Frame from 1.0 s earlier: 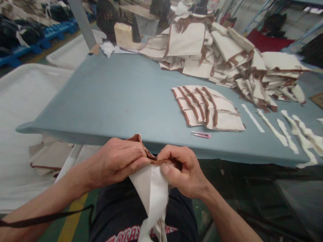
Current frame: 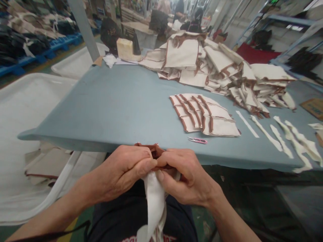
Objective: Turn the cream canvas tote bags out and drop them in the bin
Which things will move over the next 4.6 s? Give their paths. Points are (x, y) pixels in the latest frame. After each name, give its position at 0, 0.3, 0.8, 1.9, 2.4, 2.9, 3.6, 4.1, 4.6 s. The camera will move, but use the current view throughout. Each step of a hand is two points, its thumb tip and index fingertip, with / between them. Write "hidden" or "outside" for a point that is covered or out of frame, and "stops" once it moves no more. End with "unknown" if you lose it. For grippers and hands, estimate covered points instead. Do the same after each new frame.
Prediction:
cream canvas bag with brown lining: (156, 192) (157, 189) (161, 187) (150, 199) (144, 188) (149, 188) (147, 196) (146, 195) (145, 194)
left hand: (155, 162)/(147, 179) (162, 160)/(146, 179) (162, 165)/(139, 177) (159, 196)/(127, 196) unknown
right hand: (160, 170)/(156, 178) (161, 169)/(164, 178) (163, 163)/(168, 179) (152, 192)/(160, 185) (172, 151)/(156, 163) (161, 171)/(167, 172) (154, 170)/(164, 169) (158, 165)/(161, 167) (156, 165)/(160, 167)

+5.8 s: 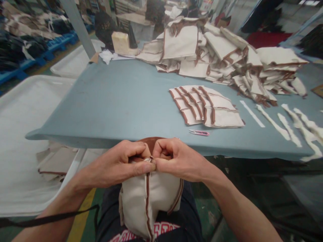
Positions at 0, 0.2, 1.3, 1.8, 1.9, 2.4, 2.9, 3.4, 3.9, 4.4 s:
cream canvas bag with brown lining: (150, 190) (150, 191) (142, 187) (141, 186) (140, 188) (134, 186) (139, 189) (131, 190) (130, 193) (132, 193)
left hand: (153, 162)/(140, 169) (150, 162)/(141, 171) (146, 158)/(136, 168) (141, 157)/(143, 164) (140, 162)/(142, 168) (132, 158)/(133, 166) (138, 156)/(130, 166) (138, 157)/(120, 169) (136, 164)/(130, 173) (131, 162)/(129, 172)
right hand: (150, 166)/(158, 164) (150, 166)/(158, 167) (144, 161)/(152, 160) (148, 161)/(152, 164) (149, 161)/(151, 164) (141, 160)/(144, 163) (144, 160)/(154, 159) (131, 166)/(147, 159) (129, 172)/(149, 163) (133, 168)/(148, 165)

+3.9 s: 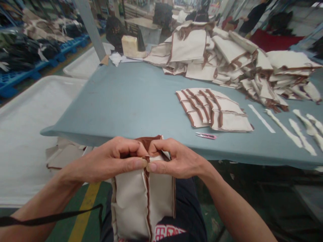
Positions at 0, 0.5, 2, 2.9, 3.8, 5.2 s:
cream canvas bag with brown lining: (143, 190) (144, 191) (161, 180) (157, 183) (161, 186) (155, 186)
left hand: (148, 162)/(141, 171) (143, 161)/(141, 170) (162, 144)/(157, 154) (149, 151)/(148, 158) (148, 155)/(154, 160) (154, 159)/(153, 166)
right hand: (142, 170)/(160, 162) (145, 166)/(159, 164) (169, 144)/(168, 148) (160, 154)/(167, 157) (161, 154)/(168, 159) (165, 158)/(165, 166)

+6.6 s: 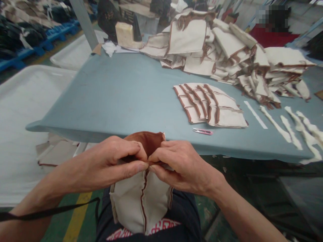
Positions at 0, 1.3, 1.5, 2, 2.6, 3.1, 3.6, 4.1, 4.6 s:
cream canvas bag with brown lining: (142, 187) (143, 186) (144, 185) (144, 183) (152, 183) (147, 183) (148, 182) (147, 185) (148, 172)
left hand: (145, 162)/(139, 173) (149, 160)/(132, 174) (148, 164)/(137, 179) (145, 175)/(137, 186) (157, 169)/(152, 176) (150, 167)/(143, 173) (158, 154)/(134, 169) (157, 177)/(132, 187) (138, 150)/(125, 166)
right hand: (150, 165)/(153, 171) (148, 157)/(163, 171) (145, 167)/(166, 173) (150, 177)/(166, 186) (163, 171)/(168, 164) (156, 166)/(165, 175) (159, 161)/(160, 168) (160, 177)/(164, 189) (166, 153)/(169, 152)

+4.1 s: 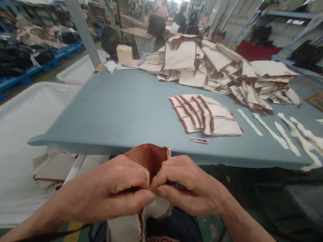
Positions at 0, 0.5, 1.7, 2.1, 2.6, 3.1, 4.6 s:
cream canvas bag with brown lining: (141, 198) (143, 185) (158, 193) (154, 190) (152, 194) (151, 195) (151, 200)
left hand: (151, 190)/(127, 201) (134, 164)/(121, 180) (154, 166)/(155, 174) (150, 165)/(149, 174) (143, 164)/(148, 172) (145, 168)/(143, 177) (143, 176)/(139, 191)
right hand: (153, 190)/(157, 202) (160, 165)/(165, 164) (153, 179)/(163, 166) (156, 166)/(161, 170) (152, 167)/(158, 170) (149, 170)/(157, 173) (146, 184)/(158, 184)

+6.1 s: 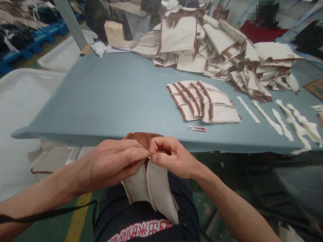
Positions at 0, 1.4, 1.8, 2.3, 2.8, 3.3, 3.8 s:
cream canvas bag with brown lining: (149, 179) (152, 188) (156, 187) (150, 185) (147, 185) (144, 184) (152, 184)
left hand: (140, 156)/(147, 160) (157, 166)/(157, 171) (150, 162)/(156, 170) (149, 164)/(147, 170) (148, 163)/(147, 170) (157, 140)/(143, 164) (177, 143)/(151, 158)
right hand: (150, 160)/(157, 160) (162, 163)/(172, 165) (161, 156)/(177, 165) (156, 155)/(164, 165) (162, 158)/(163, 166) (155, 149)/(157, 157) (170, 141)/(168, 147)

